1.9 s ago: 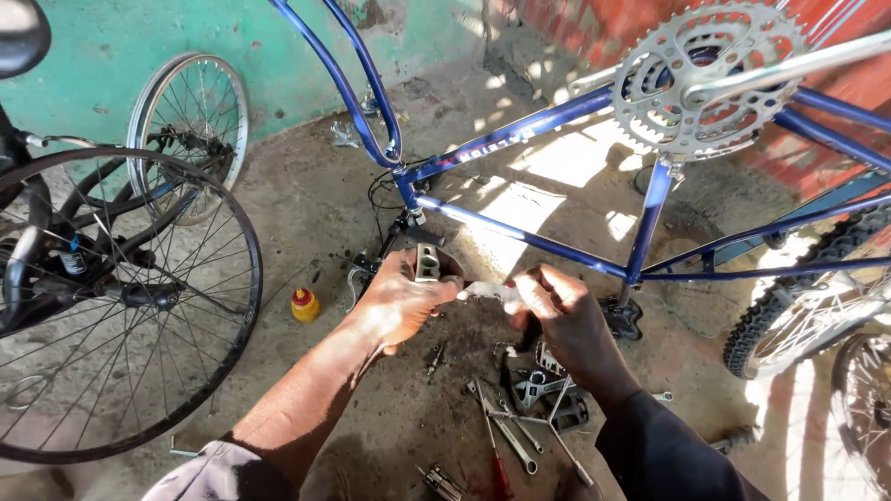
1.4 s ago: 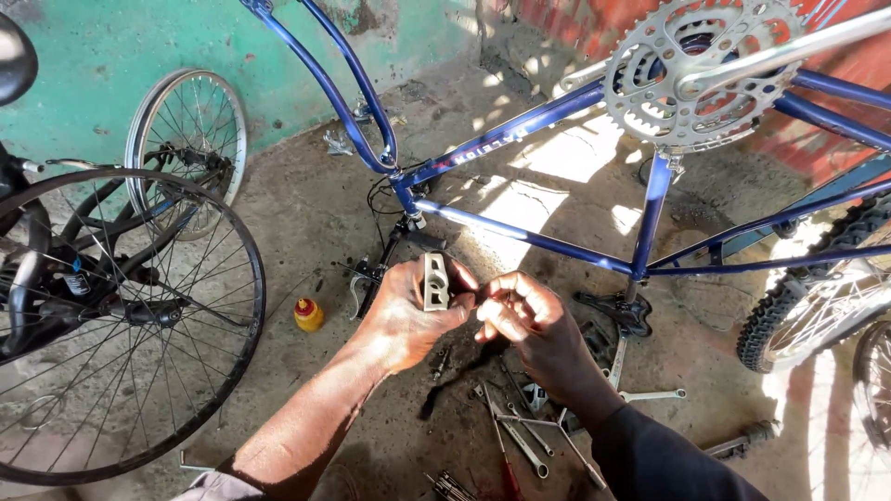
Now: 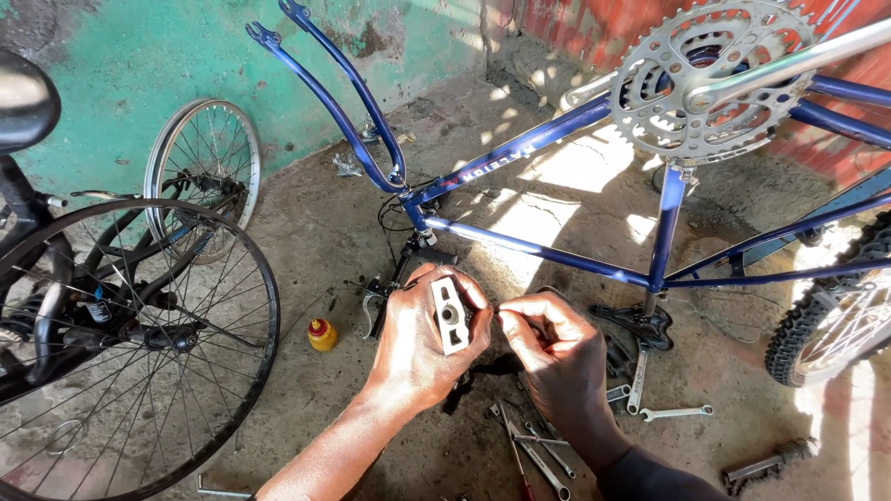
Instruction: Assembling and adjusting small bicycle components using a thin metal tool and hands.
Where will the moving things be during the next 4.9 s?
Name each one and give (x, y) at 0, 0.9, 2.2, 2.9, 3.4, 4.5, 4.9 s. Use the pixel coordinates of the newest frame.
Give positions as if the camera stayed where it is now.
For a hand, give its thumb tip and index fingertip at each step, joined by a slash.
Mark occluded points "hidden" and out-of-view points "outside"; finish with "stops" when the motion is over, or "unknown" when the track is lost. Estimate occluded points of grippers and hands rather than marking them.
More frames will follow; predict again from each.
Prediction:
dirty grey and black rag strip: (498, 362) (535, 326) (540, 319) (540, 311) (503, 336) stops
left hand: (484, 324)/(478, 315) (480, 322)/(476, 313) (497, 318)/(493, 301) (485, 315)/(479, 294) stops
right hand: (507, 326)/(503, 322) (507, 324)/(506, 308) (507, 316)/(503, 313) (520, 316)/(512, 303) (491, 332)/(489, 317) (485, 347)/(473, 321) (481, 344)/(485, 322)

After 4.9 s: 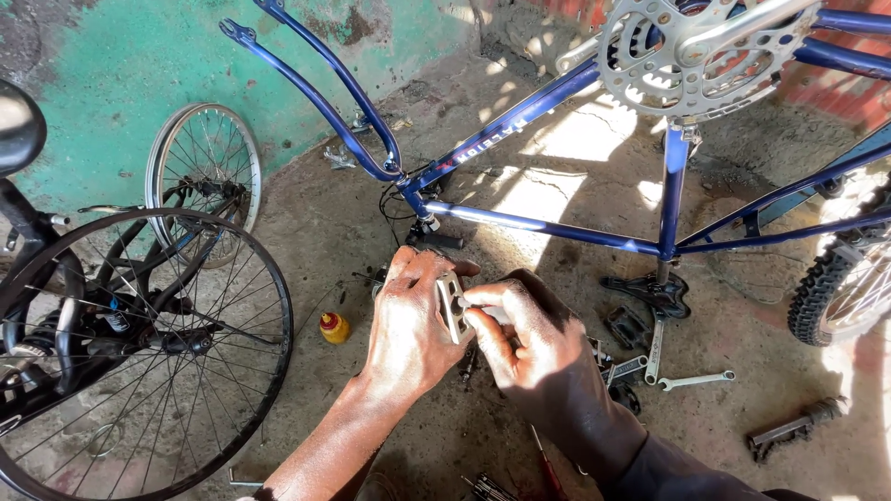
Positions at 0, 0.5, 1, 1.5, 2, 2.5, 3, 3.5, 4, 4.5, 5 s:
silver metal pedal body: (452, 306) (455, 308) (470, 300) (458, 315) (476, 301) (454, 287) (456, 287) (460, 292) (469, 286) (464, 315) (472, 310)
dirty grey and black rag strip: (498, 319) (501, 318) (515, 298) (509, 320) (517, 315) (496, 322) (505, 319) (512, 328) (513, 365) (515, 405) (516, 406)
left hand: (471, 309)/(470, 272) (473, 310)/(472, 274) (470, 330)/(480, 281) (468, 324)/(457, 288) (460, 324)/(471, 249) (472, 317)/(453, 277) (474, 312)/(452, 277) (475, 316)/(457, 277) (487, 320)/(472, 281) (470, 332)/(455, 306) (484, 330)/(481, 277)
right hand: (471, 327)/(473, 305) (474, 322)/(471, 308) (489, 310)/(489, 296) (469, 321)/(472, 316) (486, 317)/(479, 309) (477, 324)/(474, 305) (477, 318)/(482, 304) (480, 314)/(483, 303) (502, 309)/(492, 293) (492, 319)/(492, 308) (492, 323)/(495, 322)

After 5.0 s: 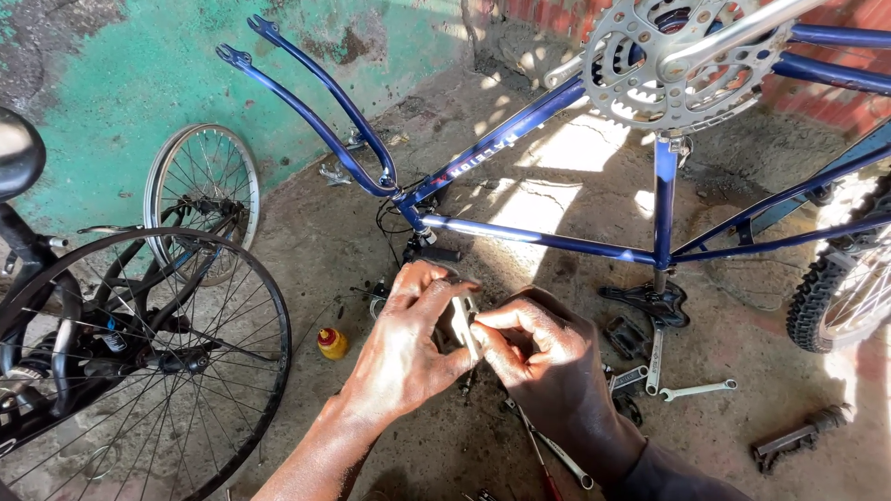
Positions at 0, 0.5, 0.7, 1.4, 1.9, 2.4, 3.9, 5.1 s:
silver metal pedal body: (465, 324) (462, 319) (446, 328) (467, 317) (450, 337) (498, 307) (453, 319) (460, 305)
dirty grey and black rag strip: (508, 420) (509, 421) (501, 411) hidden hidden (492, 394) (476, 316) (503, 410)
left hand: (478, 344)/(474, 291) (470, 335)/(463, 313) (454, 330)/(448, 308) (457, 345)/(466, 285) (462, 342)/(448, 317) (486, 337)/(477, 281) (437, 295)/(453, 316) (459, 311)/(462, 264)
right hand: (483, 338)/(486, 337) (489, 327)/(484, 316) (480, 340)/(462, 318) (481, 337)/(478, 327) (478, 343)/(468, 335) (523, 318)/(513, 311) (486, 336)/(488, 318) (486, 336)/(476, 323)

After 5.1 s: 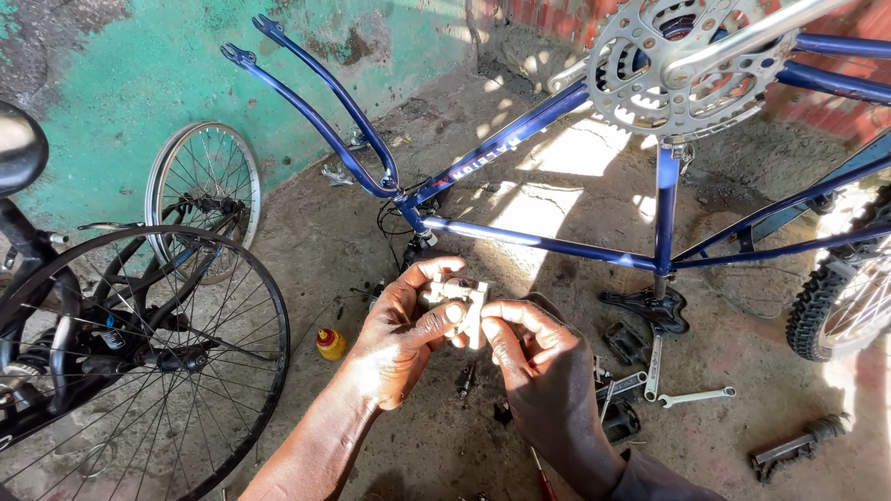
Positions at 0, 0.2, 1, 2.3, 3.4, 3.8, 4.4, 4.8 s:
silver metal pedal body: (461, 305) (461, 304) (453, 316) (480, 298) (445, 293) (438, 303) (405, 305) (345, 274)
dirty grey and black rag strip: (503, 409) (508, 436) (481, 398) hidden (457, 294) (456, 339) (426, 344) (402, 341)
left hand: (460, 310)/(463, 264) (460, 307)/(459, 263) (437, 283)/(453, 306) (494, 323)/(469, 276) (416, 251)/(437, 274) (414, 264)/(440, 289) (378, 268)/(403, 275) (307, 247)/(325, 236)
right hand: (486, 336)/(476, 323) (486, 335)/(475, 319) (481, 340)/(470, 331) (492, 326)/(466, 297) (453, 302)/(451, 298) (554, 359)/(543, 370) (537, 464)/(545, 456) (512, 400)/(508, 356)

